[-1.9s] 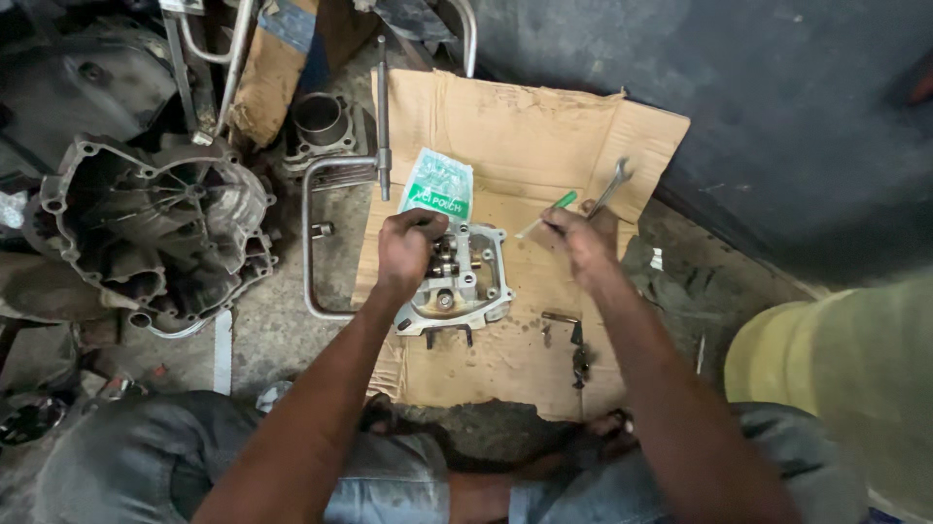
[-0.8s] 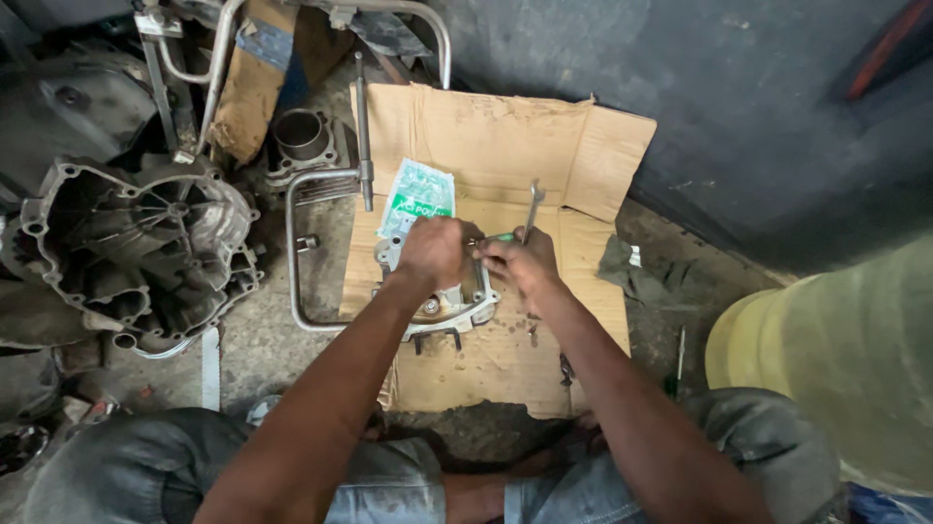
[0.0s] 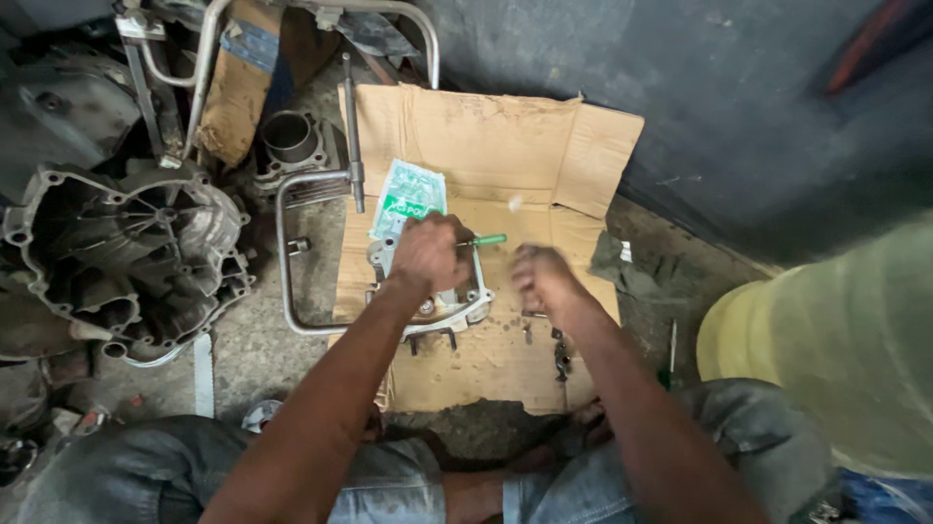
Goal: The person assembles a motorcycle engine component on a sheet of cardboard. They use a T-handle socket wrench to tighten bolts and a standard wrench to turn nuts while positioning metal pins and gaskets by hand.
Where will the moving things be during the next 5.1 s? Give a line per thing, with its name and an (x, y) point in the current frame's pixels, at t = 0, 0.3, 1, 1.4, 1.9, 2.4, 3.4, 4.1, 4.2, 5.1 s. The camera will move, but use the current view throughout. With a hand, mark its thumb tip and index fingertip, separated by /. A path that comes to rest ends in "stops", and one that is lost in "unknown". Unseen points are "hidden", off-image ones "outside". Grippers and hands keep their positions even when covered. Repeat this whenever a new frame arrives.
small green-handled screwdriver: (478, 242) (482, 239) (524, 243) (524, 289) stops
silver open-ended wrench: (522, 245) (539, 251) (574, 266) (563, 263) (556, 266) stops
dark metal rocker arm: (561, 361) (561, 361) (561, 361) (561, 361) (534, 308) (444, 314) (420, 315) (426, 314) stops
left hand: (464, 259)/(469, 244) (467, 260)/(471, 241) (467, 255)/(485, 237) (439, 236)/(439, 214) (407, 245)/(400, 220) (424, 284)/(420, 277) (435, 277)/(402, 277) (438, 276)/(398, 265) (434, 280)/(397, 268) (437, 279)/(405, 277)
right hand: (520, 269)/(523, 268) (531, 259)/(523, 258) (541, 245)/(534, 241) (564, 285)/(571, 279) (535, 333)/(536, 313) (450, 328)/(470, 305) (432, 325)/(434, 331) (434, 324)/(438, 321) (433, 322)/(435, 323) (435, 316)/(437, 317)

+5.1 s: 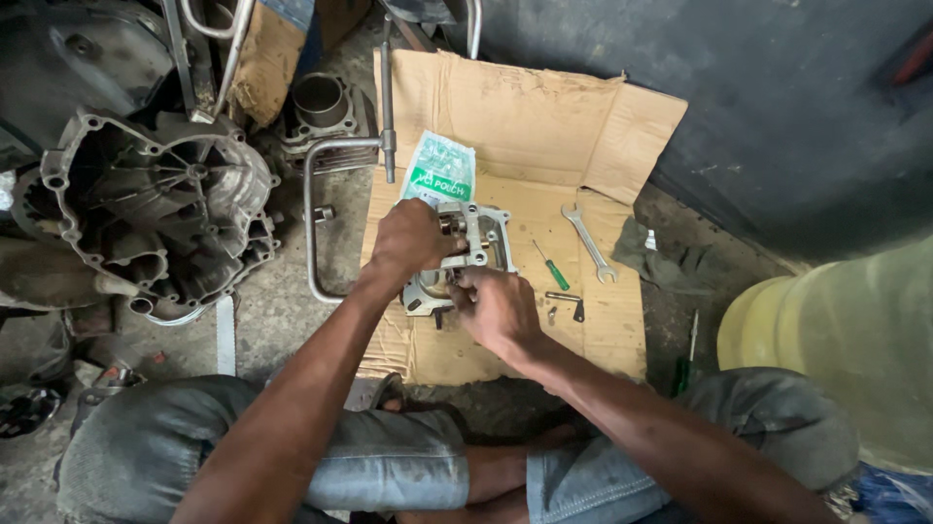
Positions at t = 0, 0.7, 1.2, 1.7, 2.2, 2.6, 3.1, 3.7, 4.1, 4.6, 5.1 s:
steel rocker shaft pin: (561, 295) (561, 295) (561, 295) (532, 273) (501, 249) (495, 260) stops
left hand: (464, 249)/(431, 245) (434, 293)/(439, 249) (431, 288)/(433, 235) (432, 288)/(441, 240) (437, 290)/(441, 240) stops
right hand: (459, 286)/(461, 288) (453, 290)/(464, 289) (554, 269)/(553, 257) (552, 291)/(560, 279) (504, 262)/(495, 249) (498, 269)/(493, 259) (494, 263)/(488, 258) (500, 261)/(499, 263) (496, 251)/(509, 278) (496, 254)/(500, 264) (492, 258)/(494, 262)

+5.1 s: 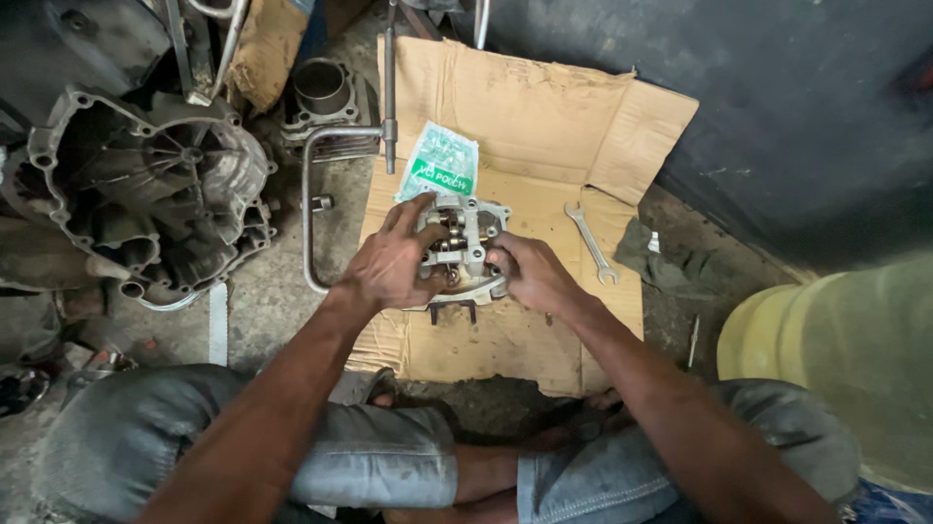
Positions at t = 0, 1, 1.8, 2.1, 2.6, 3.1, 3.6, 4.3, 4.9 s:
left hand: (439, 288)/(438, 230) (440, 286)/(441, 232) (447, 287)/(441, 235) (445, 285)/(444, 232) (435, 283)/(443, 238) (435, 280)/(453, 255) (429, 282)/(456, 253) stops

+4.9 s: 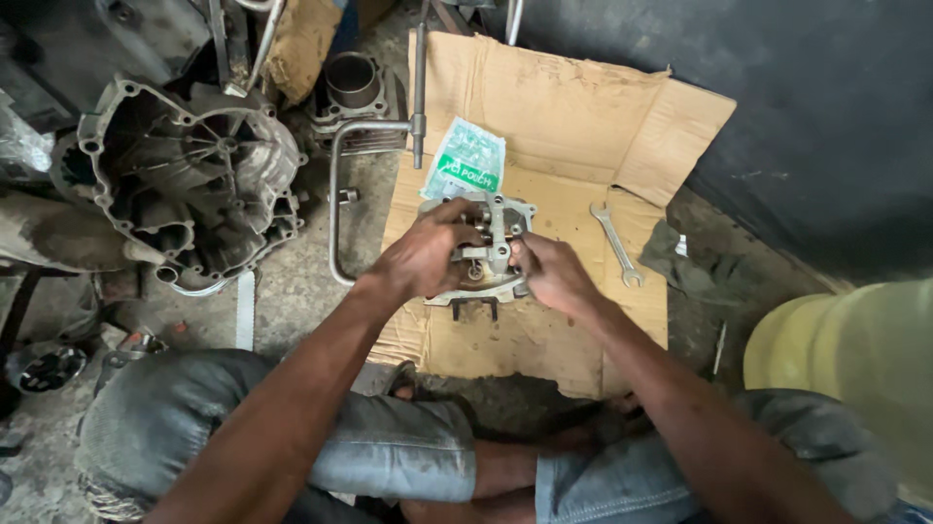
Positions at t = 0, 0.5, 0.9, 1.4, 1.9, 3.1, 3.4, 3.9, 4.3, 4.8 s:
steel rocker shaft pin: hidden (514, 251) (514, 252) (514, 253) (515, 254) (521, 251) (518, 247) (521, 240) (524, 235) (527, 228)
left hand: (454, 272)/(481, 242) (454, 274)/(480, 243) (453, 276)/(478, 243) (454, 279)/(479, 243) (452, 274)/(479, 244) (457, 269)/(479, 227) (460, 271)/(477, 227) stops
right hand: (517, 249)/(518, 259) (519, 247)/(522, 260) (516, 251)/(516, 249) (518, 248)/(522, 262) (521, 245)/(522, 268) (528, 237)/(535, 251) (518, 223)/(526, 242) (510, 228)/(517, 242) (519, 233)/(514, 232) (521, 225)/(522, 233)

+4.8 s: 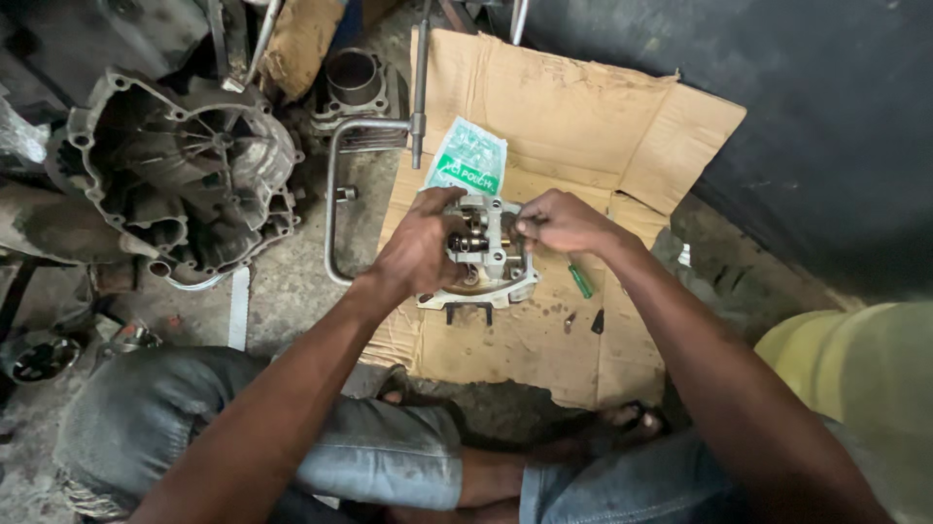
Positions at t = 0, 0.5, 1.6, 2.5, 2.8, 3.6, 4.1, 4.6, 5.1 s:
silver open-ended wrench: (615, 253) (615, 253) (615, 253) (583, 276) (540, 310) (544, 304) (544, 303) (558, 297) (554, 301)
steel rocker shaft pin: (522, 234) (588, 254) (510, 257) stops
left hand: (455, 276)/(465, 233) (456, 276)/(464, 233) (454, 274)/(459, 235) (455, 269)/(467, 222) (460, 270)/(466, 223) (457, 269)/(466, 225) (462, 270)/(472, 219) (458, 270)/(469, 218) (460, 269)/(468, 212)
right hand: (516, 231)/(517, 238) (581, 267)/(582, 257) (508, 250)/(514, 265) (590, 267)/(565, 271) (539, 295)/(535, 317) (544, 290)/(543, 316) (543, 289)/(542, 313) (557, 288)/(555, 299) (553, 294)/(552, 302)

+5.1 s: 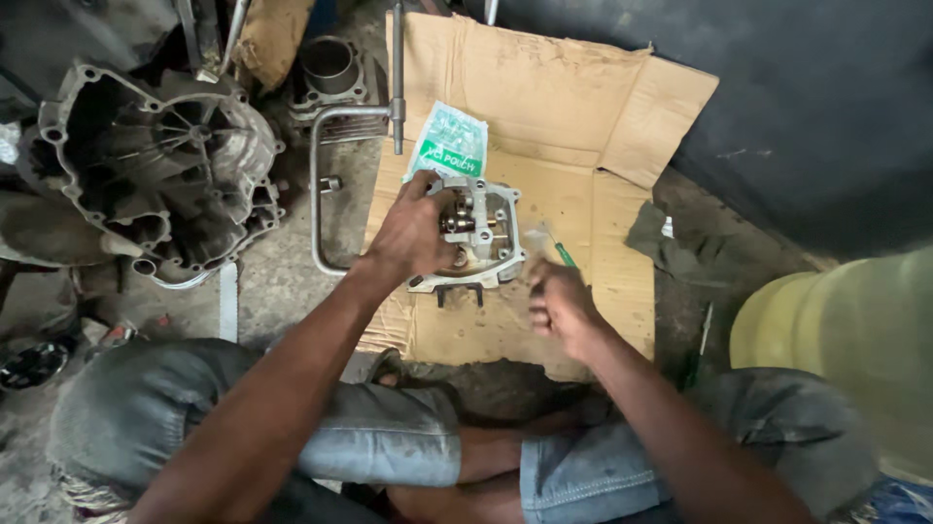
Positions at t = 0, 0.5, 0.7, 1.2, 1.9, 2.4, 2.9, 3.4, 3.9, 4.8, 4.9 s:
aluminium cylinder head: (465, 236) (462, 236) (461, 236) (463, 232) (457, 234) (462, 233) (460, 236) (466, 233) (484, 243) stops
silver open-ended wrench: (539, 279) (530, 281) (532, 279) (602, 225) (608, 233) (608, 233) (608, 233) (608, 233) hidden hidden hidden
steel rocker shaft pin: (500, 236) (500, 236) (500, 236) (500, 236) (492, 238) (576, 176) hidden hidden hidden hidden hidden
left hand: (444, 253)/(449, 195) (446, 253)/(450, 200) (445, 254)/(449, 196) (441, 257)/(448, 195) (433, 261)/(457, 218) (432, 263)/(457, 225) (482, 214)/(407, 201) (479, 209)/(441, 217) (463, 205)/(468, 212) (449, 221)/(456, 201) (450, 224)/(453, 204)
right hand: (537, 273)/(537, 281) (529, 271)/(532, 288) (531, 266)/(536, 286) (599, 229)/(603, 224) (497, 239)/(500, 241) (579, 191)/(568, 195) (507, 220)/(523, 230) (499, 228)/(526, 232) (525, 232)/(552, 229) (502, 210)/(513, 207) (503, 211)/(514, 208)

